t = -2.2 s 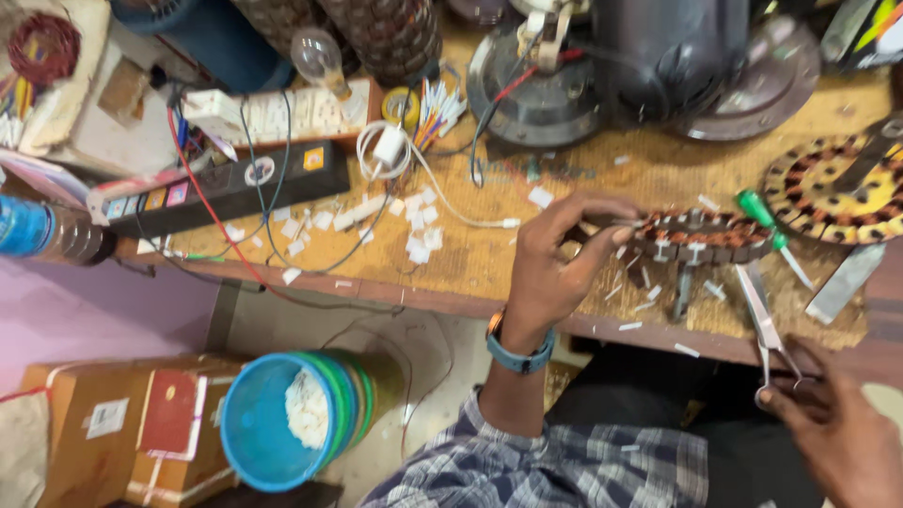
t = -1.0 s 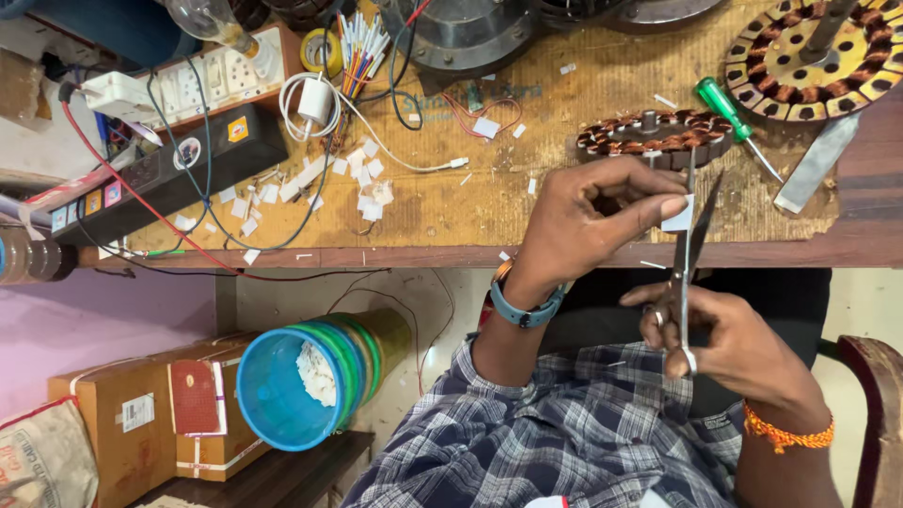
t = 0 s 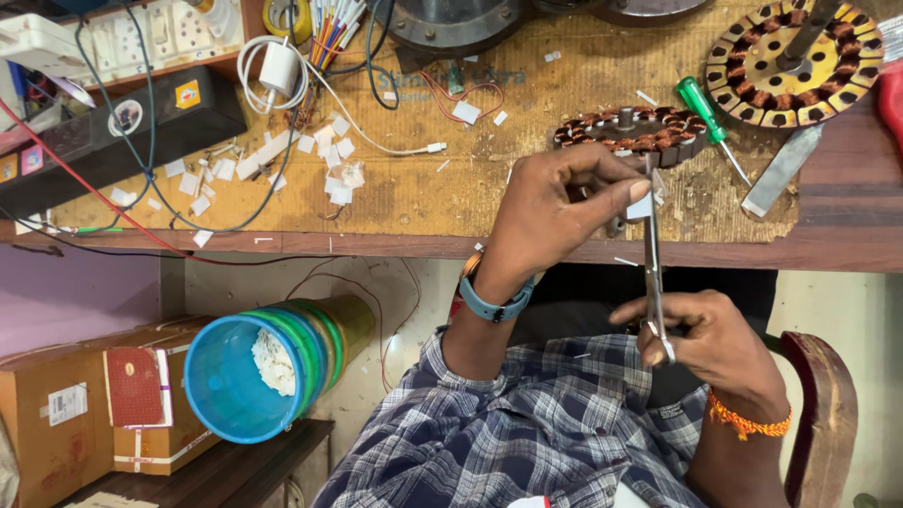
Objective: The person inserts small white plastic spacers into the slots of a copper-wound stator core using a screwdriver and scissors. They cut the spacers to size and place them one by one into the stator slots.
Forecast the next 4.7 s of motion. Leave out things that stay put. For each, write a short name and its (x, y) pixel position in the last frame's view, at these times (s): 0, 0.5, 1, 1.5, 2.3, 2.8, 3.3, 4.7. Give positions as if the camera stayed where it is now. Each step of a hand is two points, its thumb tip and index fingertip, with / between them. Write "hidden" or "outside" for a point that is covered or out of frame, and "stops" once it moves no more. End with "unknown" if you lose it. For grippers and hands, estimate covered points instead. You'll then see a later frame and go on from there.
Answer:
steel scissors: (653, 261) (864, 286) (896, 202) (855, 209) (808, 225) (688, 272) (689, 261) (754, 225)
small white plastic spacer: (639, 205) (735, 199) (756, 183) (759, 190) (726, 217) (698, 199) (691, 204) (732, 189)
left hand: (641, 192)/(635, 190) (711, 194)/(709, 180) (739, 201)/(733, 171) (745, 211)/(741, 178) (714, 219)/(731, 186) (697, 191)/(692, 181) (690, 195)/(687, 189) (707, 186)/(716, 181)
right hand: (639, 360)/(623, 320) (728, 242)/(789, 213) (759, 189)/(813, 203) (769, 197)/(815, 207) (726, 275)/(731, 232) (664, 362)/(639, 295) (666, 361)/(645, 296) (706, 317)/(694, 262)

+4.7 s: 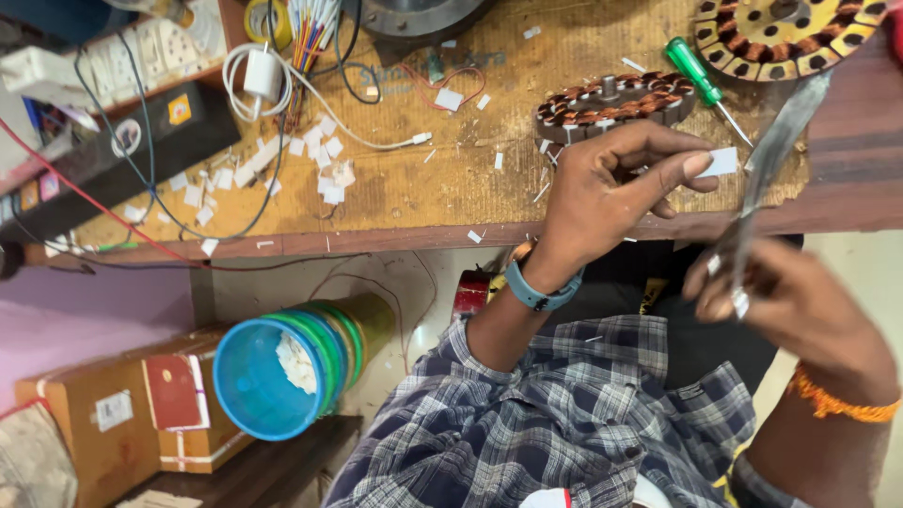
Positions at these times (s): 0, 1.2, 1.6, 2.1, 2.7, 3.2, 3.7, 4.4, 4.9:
steel scissors: (755, 198) (768, 216) (743, 224) (696, 244) (688, 246) (700, 239) (716, 123) (672, 133) (672, 133)
small white plastic spacer: (720, 162) (660, 138) (698, 188) (691, 181) (686, 186) (678, 175) (594, 133) (690, 192) (719, 184)
left hand: (693, 161)/(703, 155) (639, 144)/(656, 128) (677, 181)/(692, 162) (683, 174)/(693, 158) (680, 179)/(684, 166) (667, 167)/(678, 153) (585, 130)/(585, 114) (668, 201)/(668, 186) (696, 198)/(704, 179)
right hand: (709, 297)/(695, 241) (701, 318)/(695, 273) (683, 324)/(680, 267) (649, 344)/(650, 295) (651, 346)/(652, 309) (664, 320)/(659, 274) (724, 178)/(757, 131) (695, 189)/(712, 171) (727, 190)/(729, 171)

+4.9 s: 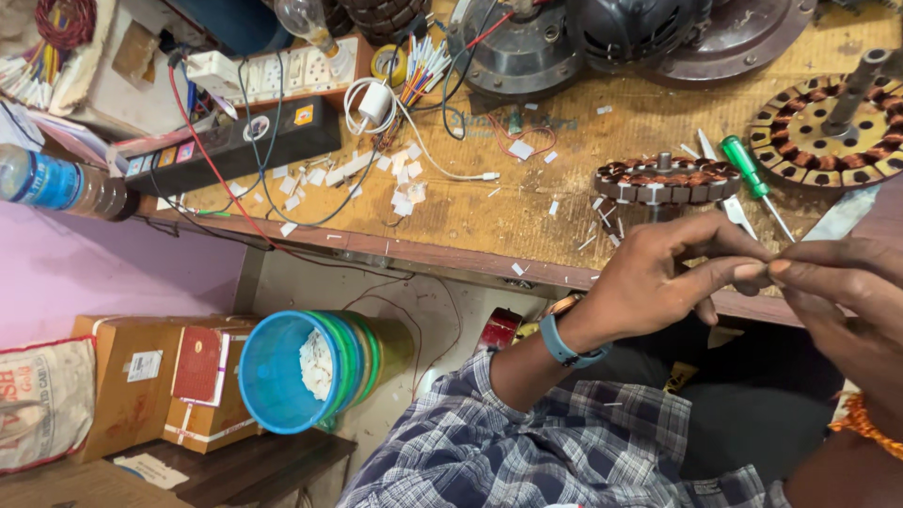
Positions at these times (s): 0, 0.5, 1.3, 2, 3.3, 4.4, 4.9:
small white plastic spacer: (769, 265) (739, 246) (736, 232) hidden (732, 238) (715, 257) (710, 322)
left hand: (748, 270)/(756, 258) (720, 247)/(717, 243) (726, 240)/(724, 225) (711, 248)/(705, 230) (706, 244)/(703, 234) (699, 257)/(700, 236) (689, 357)/(701, 333)
right hand: (776, 275)/(779, 257) (748, 249)/(759, 240) (741, 233)/(761, 218) (725, 246)/(748, 236) (740, 235)/(749, 227) (715, 243)/(734, 243) (717, 322)/(720, 332)

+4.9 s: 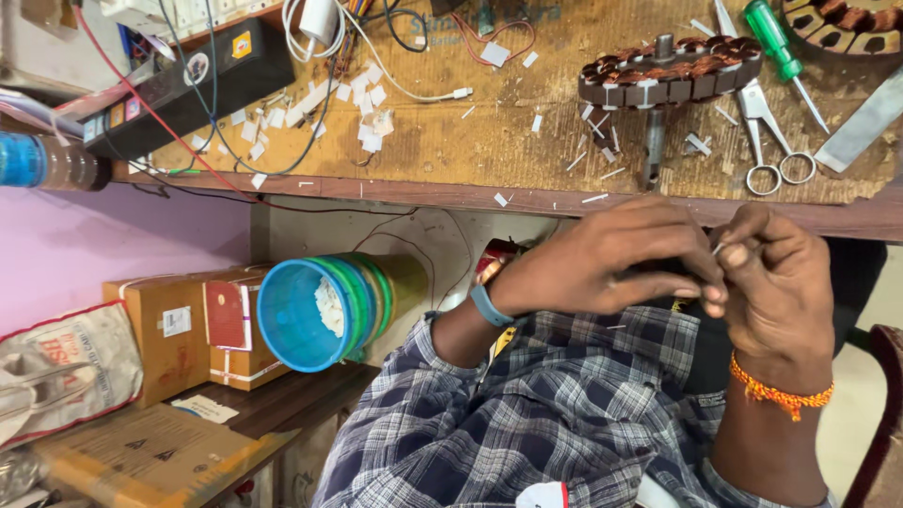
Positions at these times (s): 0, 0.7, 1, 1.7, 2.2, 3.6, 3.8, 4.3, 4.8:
small white plastic spacer: (718, 248) (743, 237) (753, 232) (752, 83) (723, 78) (693, 102) (683, 101) (674, 101) (646, 159)
dark copper-wound stator with white spacers: (669, 73) (669, 73) (669, 73) (693, 84) (689, 76) (686, 89) (682, 88) (682, 89) (654, 142)
left hand: (688, 295)/(705, 267) (719, 250)/(710, 241) (701, 208)/(714, 152) (694, 113)/outside (692, 109)/(726, 20) (672, 111)/(704, 48) (674, 110)/(691, 53) (681, 115)/(670, 67) (638, 179)/(665, 101)
right hand: (729, 245)/(732, 255) (731, 238)/(712, 236) (764, 233)/(757, 230) (774, 71)/(785, 77) (767, 92)/(753, 79) (727, 126)/(719, 113) (719, 124)/(707, 115) (691, 115)/(682, 117) (635, 168)/(683, 122)

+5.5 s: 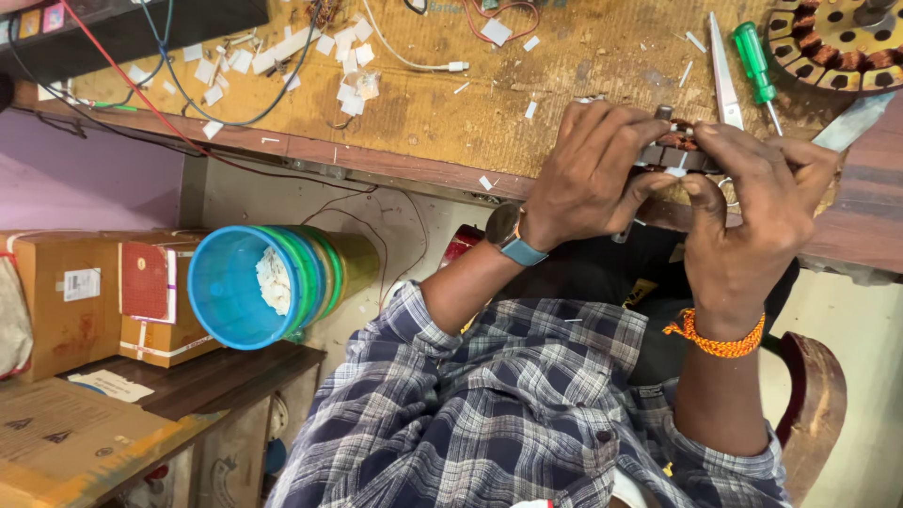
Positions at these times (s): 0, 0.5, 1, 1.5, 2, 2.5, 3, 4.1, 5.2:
dark copper-wound stator with white spacers: (670, 155) (681, 160) (670, 153) (682, 159) (668, 164) (691, 166) (683, 167) (654, 103) (675, 109)
green-handled screwdriver: (763, 90) (763, 90) (763, 90) (763, 90) (763, 90) (763, 90) (763, 90) (749, 42) (840, 131)
left hand: (676, 179)/(660, 123) (678, 189)/(672, 130) (667, 180)/(679, 135) (681, 189)/(677, 131) (675, 190)/(671, 135) (673, 198)/(700, 160) (658, 181)/(706, 136) (648, 147)/(676, 61) (671, 158)/(703, 63)
right hand: (679, 176)/(704, 139) (691, 173)/(728, 122) (674, 171)/(705, 135) (681, 174)/(722, 130) (704, 184)/(718, 125) (716, 188)/(744, 128) (727, 182)/(753, 128) (773, 62)/(777, 35) (878, 139)/(874, 123)

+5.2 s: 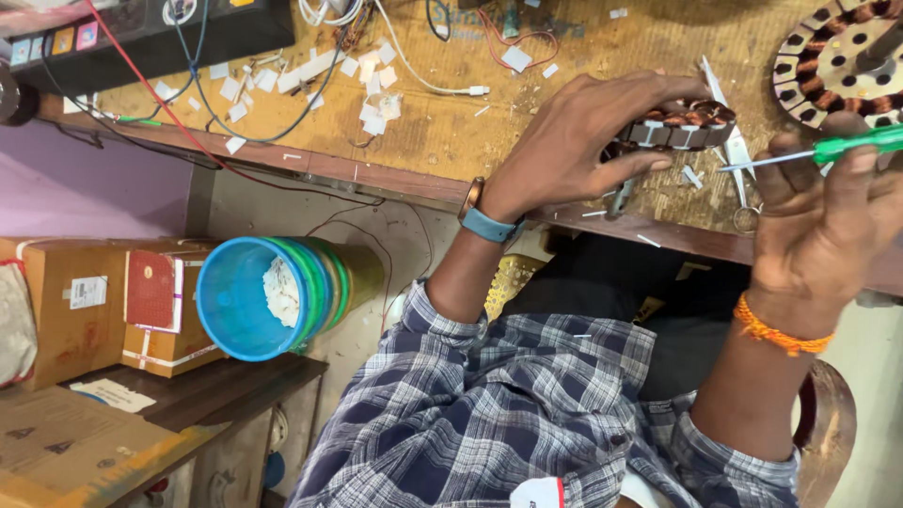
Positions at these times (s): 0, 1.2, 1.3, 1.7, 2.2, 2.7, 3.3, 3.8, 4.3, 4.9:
green-handled screwdriver: (821, 151) (779, 144) (779, 116) (795, 120) (785, 118) (802, 100) (786, 153) (755, 189) (822, 179) (785, 186)
left hand: (667, 173)/(692, 88) (665, 161)/(707, 100) (662, 161)/(703, 98) (657, 160)/(702, 98) (663, 155)/(702, 94) (668, 157)/(710, 96) (679, 158)/(699, 93) (683, 152)/(711, 101) (686, 163)/(726, 71) (670, 161)/(697, 92)
right hand: (856, 158)/(852, 145) (723, 132)/(787, 90) (720, 129)/(788, 84) (743, 122)/(806, 84) (730, 120)/(776, 95) (751, 92)/(798, 68) (734, 139)/(779, 127) (720, 164)/(760, 161) (770, 166)/(813, 161) (741, 160)/(778, 162)

